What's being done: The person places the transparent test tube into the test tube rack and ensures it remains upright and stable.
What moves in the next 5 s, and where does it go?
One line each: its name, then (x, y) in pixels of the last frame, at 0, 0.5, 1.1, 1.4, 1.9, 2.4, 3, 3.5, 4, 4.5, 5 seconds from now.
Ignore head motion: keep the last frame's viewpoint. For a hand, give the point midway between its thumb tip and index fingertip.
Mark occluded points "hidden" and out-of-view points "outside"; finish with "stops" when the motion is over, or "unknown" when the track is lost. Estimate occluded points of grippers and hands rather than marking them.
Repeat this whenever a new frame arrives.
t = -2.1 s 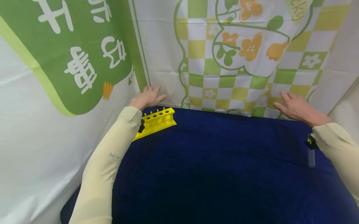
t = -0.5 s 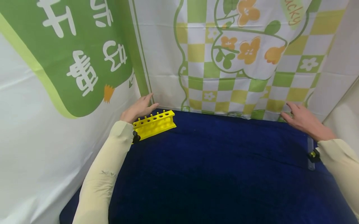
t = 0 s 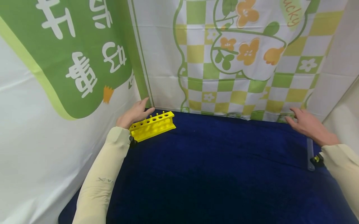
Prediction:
right hand: (280, 113) (281, 114) (287, 119) (289, 122) (290, 126) (293, 130) (297, 133) (299, 136) (298, 139) (299, 140) (301, 142)

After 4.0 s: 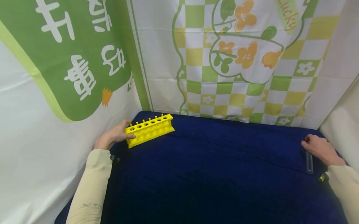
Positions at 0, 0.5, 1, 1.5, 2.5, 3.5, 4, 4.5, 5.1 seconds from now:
left hand: (130, 128) (128, 130) (128, 136) (127, 134) (128, 131) stops
right hand: (296, 142) (298, 142) (300, 144) (301, 147) (300, 150) (297, 152) stops

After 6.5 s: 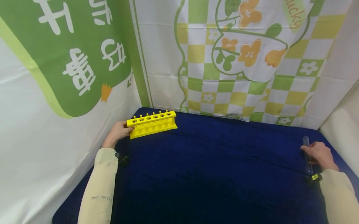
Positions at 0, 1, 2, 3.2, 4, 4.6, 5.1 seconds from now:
yellow test tube rack: (152, 124) (156, 124) (157, 124) (159, 124) (161, 124) stops
transparent test tube: (307, 155) (309, 148) (308, 141) (307, 139) (310, 138) (309, 138) (307, 136)
left hand: (130, 127) (133, 127) (135, 127) (137, 126) (139, 126) stops
right hand: (297, 150) (300, 139) (300, 133) (300, 131) (304, 130) (303, 129) (301, 128)

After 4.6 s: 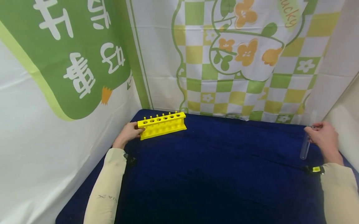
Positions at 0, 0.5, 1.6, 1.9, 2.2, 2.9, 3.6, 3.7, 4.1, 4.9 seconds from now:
yellow test tube rack: (162, 125) (164, 126) (166, 126) (166, 126) (167, 126) (168, 126) (170, 126) (170, 126) (172, 127) (173, 127)
transparent test tube: (309, 135) (306, 133) (303, 132) (303, 131) (302, 131) (302, 129) (301, 129) (301, 129) (299, 128) (297, 127)
left hand: (141, 128) (141, 128) (144, 127) (145, 128) (145, 127) (146, 128) (148, 128) (148, 128) (150, 128) (151, 128)
right hand: (302, 126) (300, 126) (297, 125) (297, 124) (297, 123) (297, 122) (296, 122) (295, 122) (294, 121) (292, 120)

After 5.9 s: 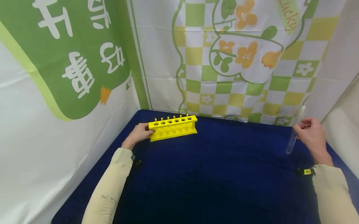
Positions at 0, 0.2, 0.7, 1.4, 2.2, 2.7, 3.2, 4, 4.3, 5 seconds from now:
yellow test tube rack: (173, 128) (173, 128) (174, 128) (176, 128) (177, 128) (179, 128) (181, 129) (182, 129) (183, 130) (185, 130)
transparent test tube: (296, 129) (296, 129) (295, 126) (294, 124) (290, 125) (290, 125) (289, 125) (287, 125) stops
left hand: (151, 129) (151, 129) (152, 129) (154, 129) (155, 129) (157, 129) (158, 130) (159, 130) stops
right hand: (291, 123) (291, 122) (290, 120) (289, 119) (285, 118) (285, 118) (284, 119) (283, 119) (282, 118) (280, 118)

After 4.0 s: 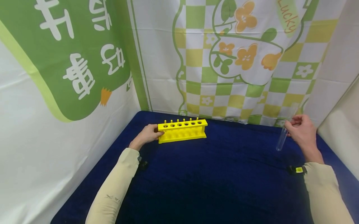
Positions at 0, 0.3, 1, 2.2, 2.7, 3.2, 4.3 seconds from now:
yellow test tube rack: (182, 131) (183, 131) (185, 132) (190, 134) (191, 134) stops
transparent test tube: (287, 127) (287, 127) (285, 127) (280, 128) (279, 128) (278, 127) (275, 125)
left hand: (159, 131) (160, 131) (161, 132) (165, 134) (166, 134) stops
right hand: (283, 120) (282, 120) (280, 120) (275, 121) (273, 121) (273, 120) (270, 118)

